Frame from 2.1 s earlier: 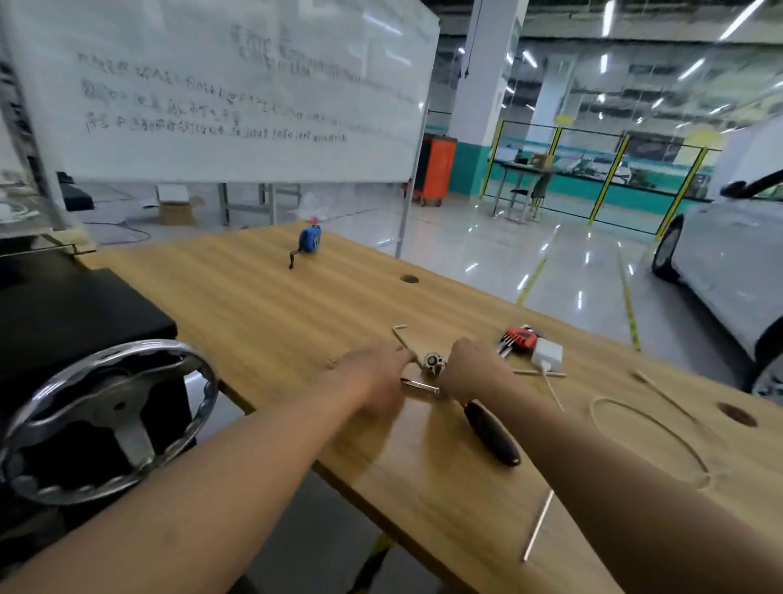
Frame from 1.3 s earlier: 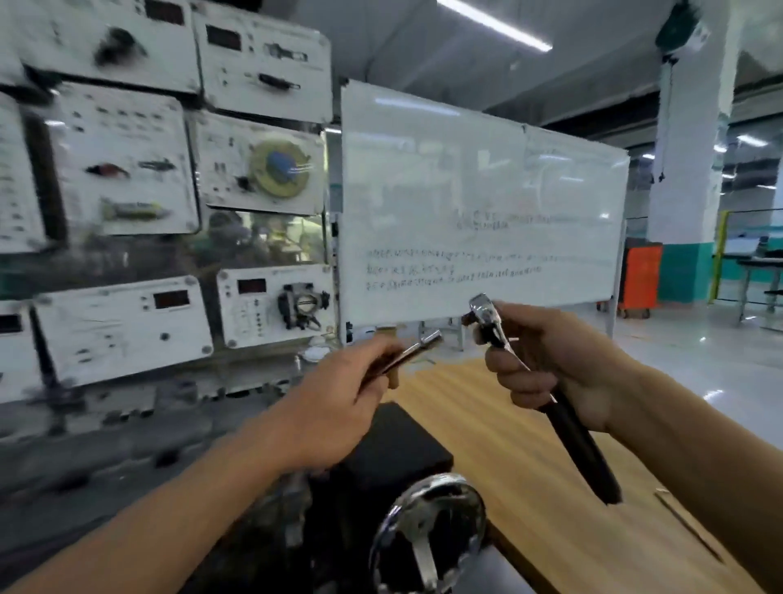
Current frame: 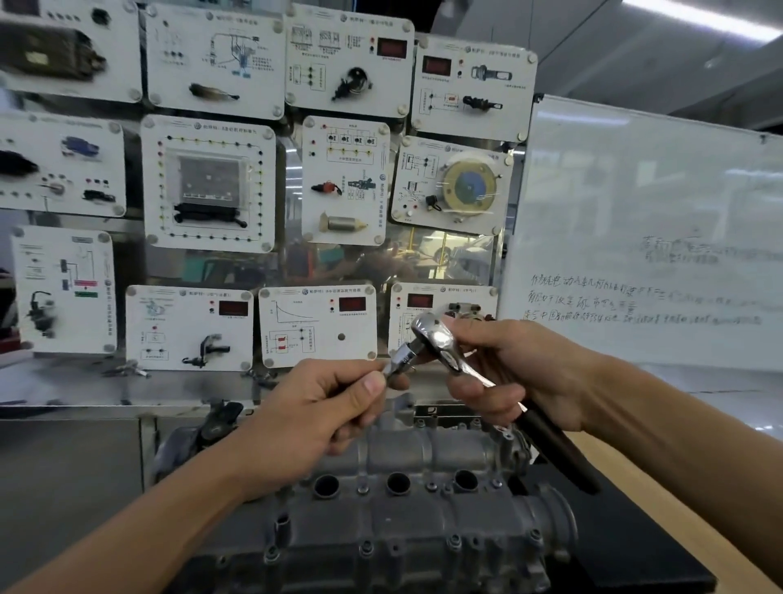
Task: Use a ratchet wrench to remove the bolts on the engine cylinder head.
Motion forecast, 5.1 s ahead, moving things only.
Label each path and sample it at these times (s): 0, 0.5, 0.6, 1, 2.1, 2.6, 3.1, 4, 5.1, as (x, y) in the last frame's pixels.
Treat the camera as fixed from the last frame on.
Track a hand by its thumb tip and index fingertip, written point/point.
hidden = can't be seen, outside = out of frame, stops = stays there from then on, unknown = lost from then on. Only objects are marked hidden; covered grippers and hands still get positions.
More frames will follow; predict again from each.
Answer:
ratchet wrench with black handle: (508, 402) (487, 367) (471, 365) (453, 353) (393, 324) hidden hidden (374, 342) (558, 348)
chrome socket extension bar: (387, 372) (378, 319) (379, 319) (377, 402) (368, 415) (365, 423) (368, 418) (365, 421) (438, 417)
left hand: (380, 381)/(410, 389) (388, 323)/(385, 345) (389, 325)/(392, 339) (387, 350)/(401, 366) (378, 359)/(382, 378) (380, 389)/(382, 382) (366, 343)/(381, 371) (379, 391)/(376, 385) (463, 389)/(463, 379)
right hand: (438, 322)/(440, 363) (399, 283)/(396, 335) (372, 303)/(381, 339) (364, 318)/(378, 335) (357, 328)/(384, 348) (321, 343)/(379, 349) (346, 320)/(383, 323) (379, 338)/(345, 350) (431, 357)/(459, 343)

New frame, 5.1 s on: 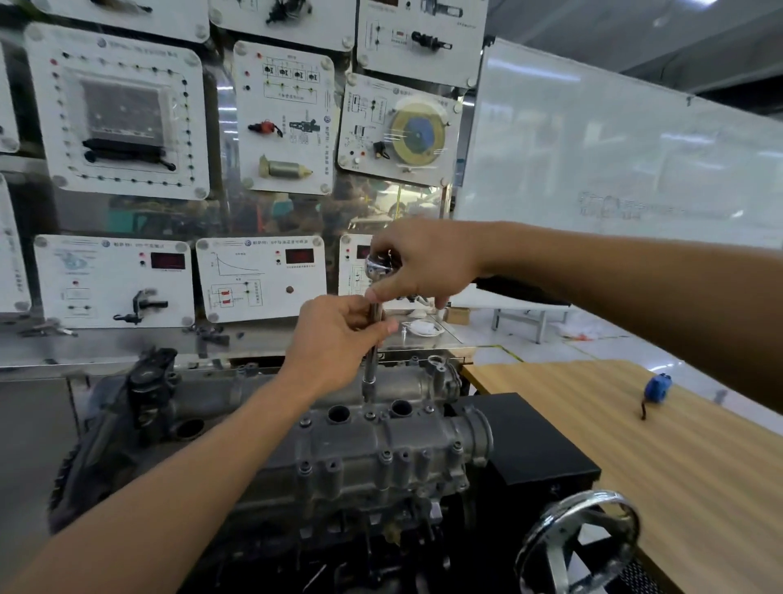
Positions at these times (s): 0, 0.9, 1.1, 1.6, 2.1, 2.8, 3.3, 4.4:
ratchet wrench with black handle: (480, 282) (466, 257) (463, 251) (472, 268) (437, 267) (558, 287) stops
chrome socket extension bar: (372, 349) (380, 365) (379, 368) (377, 368) (379, 364) (444, 361) (442, 361) (442, 370)
left hand: (396, 323)/(395, 313) (398, 334)/(404, 329) (403, 336)/(417, 331) (401, 334)/(403, 342) (396, 338)/(403, 330) (462, 334)/(462, 324) (458, 335)/(457, 325) (461, 327)/(443, 338)
right hand: (364, 293)/(392, 280) (355, 283)/(411, 296) (356, 302)/(383, 284) (355, 278)/(392, 288) (360, 276)/(397, 286) (429, 276)/(461, 285) (428, 277)/(455, 285) (425, 282)/(449, 288)

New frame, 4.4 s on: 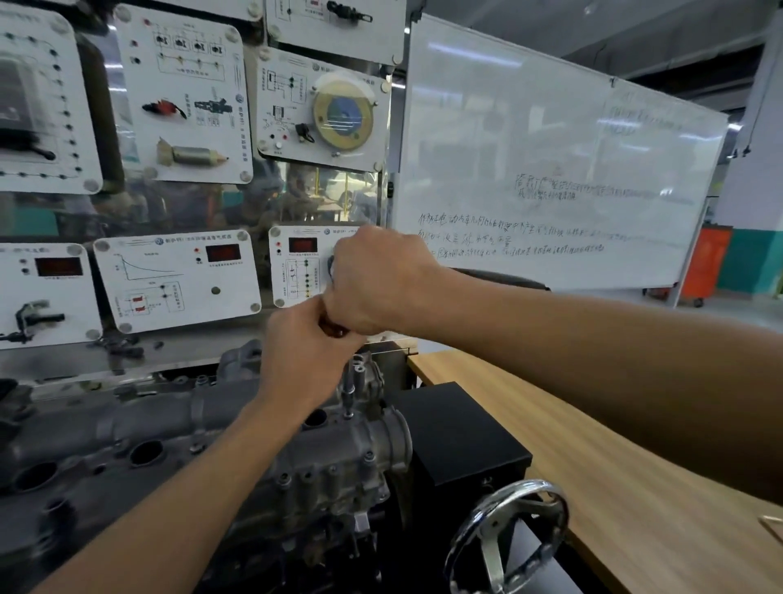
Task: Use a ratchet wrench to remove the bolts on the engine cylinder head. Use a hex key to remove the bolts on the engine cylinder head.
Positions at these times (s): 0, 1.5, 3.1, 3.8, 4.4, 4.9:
ratchet wrench with black handle: (462, 273) (723, 312) hidden hidden outside outside
chrome socket extension bar: (349, 374) (556, 374) hidden hidden outside outside
silver L-shaped hex key: (773, 529) (773, 529) (441, 347) (355, 381) (373, 453) (365, 463)
left hand: (370, 322)/(348, 337) (565, 340)/(569, 338) (421, 338)/(424, 319) (357, 386)/(363, 390) (379, 438)/(386, 440) (380, 441)/(397, 435)
right hand: (324, 275)/(351, 280) (556, 260)/(592, 286) (491, 349)/(479, 350) (368, 384)/(373, 400) (384, 440)/(403, 488) (376, 463)/(380, 476)

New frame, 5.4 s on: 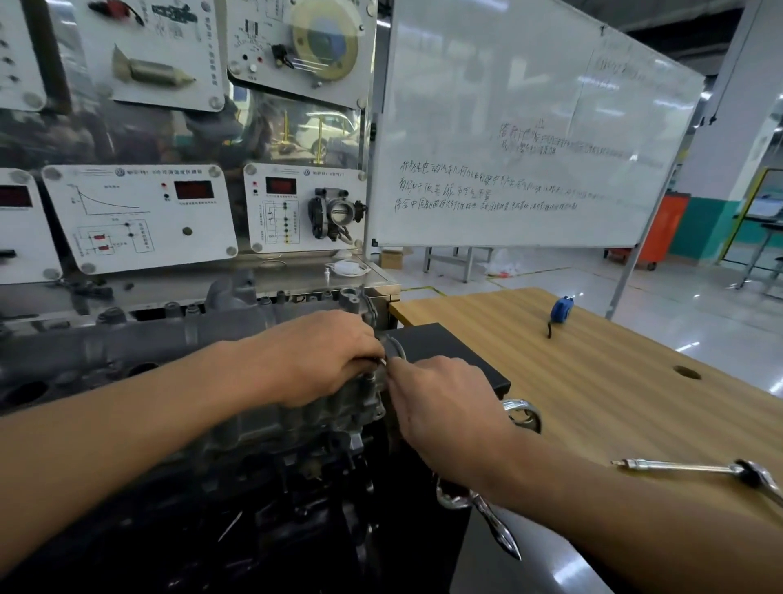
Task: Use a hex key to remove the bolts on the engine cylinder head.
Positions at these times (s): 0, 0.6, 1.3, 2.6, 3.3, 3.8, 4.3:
silver L-shaped hex key: (384, 363) (384, 286) (284, 394) (204, 374) (158, 439) (157, 387) outside
left hand: (383, 359)/(389, 358) (388, 296)/(367, 331) (295, 379)/(314, 368) (211, 366)/(216, 373) (190, 409)/(196, 412) (196, 395)/(140, 435) (3, 406)/(43, 370)
right hand: (393, 377)/(397, 379) (361, 266)/(344, 261) (304, 384)/(341, 426) (252, 362)/(289, 361) (208, 425)/(234, 438) (209, 334)/(189, 336) (85, 404)/(119, 403)

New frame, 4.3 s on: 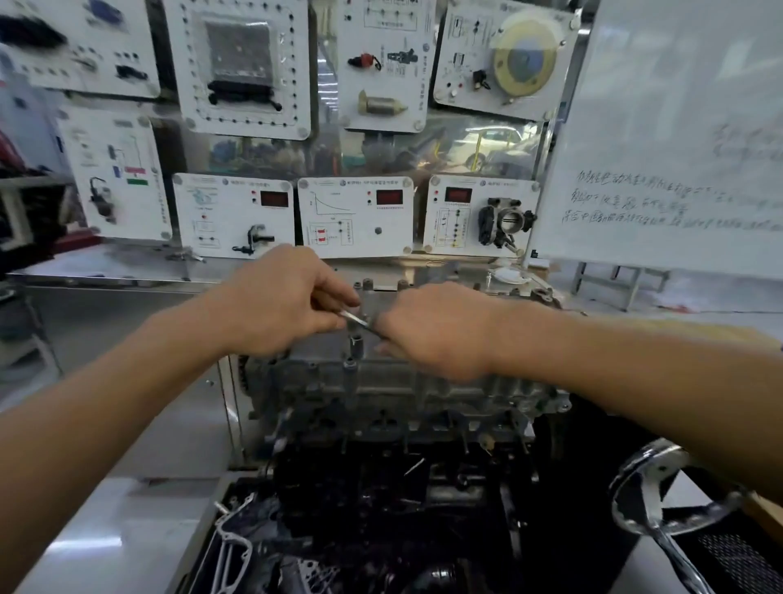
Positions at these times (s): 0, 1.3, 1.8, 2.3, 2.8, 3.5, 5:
silver L-shaped hex key: (361, 322) (356, 362) (359, 358) (379, 358) (381, 356) (384, 349) (350, 328)
left hand: (347, 325)/(368, 308) (350, 353)/(362, 344) (348, 352)/(364, 343) (352, 354)/(365, 343) (356, 354)/(366, 343) (353, 352)/(364, 337) (354, 343)/(356, 322)
right hand: (382, 335)/(396, 340) (347, 367)/(363, 409) (353, 401)/(371, 405) (380, 364)/(409, 373) (391, 363)/(410, 367) (401, 353)/(417, 355) (361, 304)/(346, 303)

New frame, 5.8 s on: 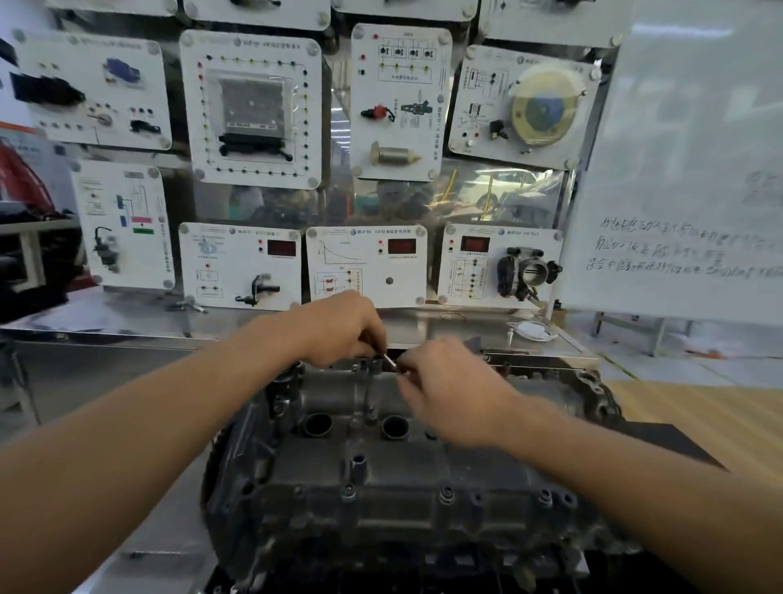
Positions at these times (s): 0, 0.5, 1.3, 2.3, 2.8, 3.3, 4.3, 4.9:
silver L-shaped hex key: (390, 361) (375, 360) (373, 364) (382, 364) (404, 350) (367, 322) (452, 383) (437, 377)
left hand: (372, 350)/(385, 350) (365, 348)/(381, 348) (360, 352)/(376, 349) (363, 353)/(377, 355) (366, 353)/(365, 356) (374, 341)/(349, 356) (434, 354)/(442, 355) (428, 349)/(435, 359)
right hand: (397, 372)/(418, 394) (375, 374)/(385, 399) (370, 381)/(380, 402) (397, 381)/(384, 385) (440, 349)/(449, 364) (386, 299)/(374, 307) (460, 410)/(490, 438) (430, 401)/(461, 426)

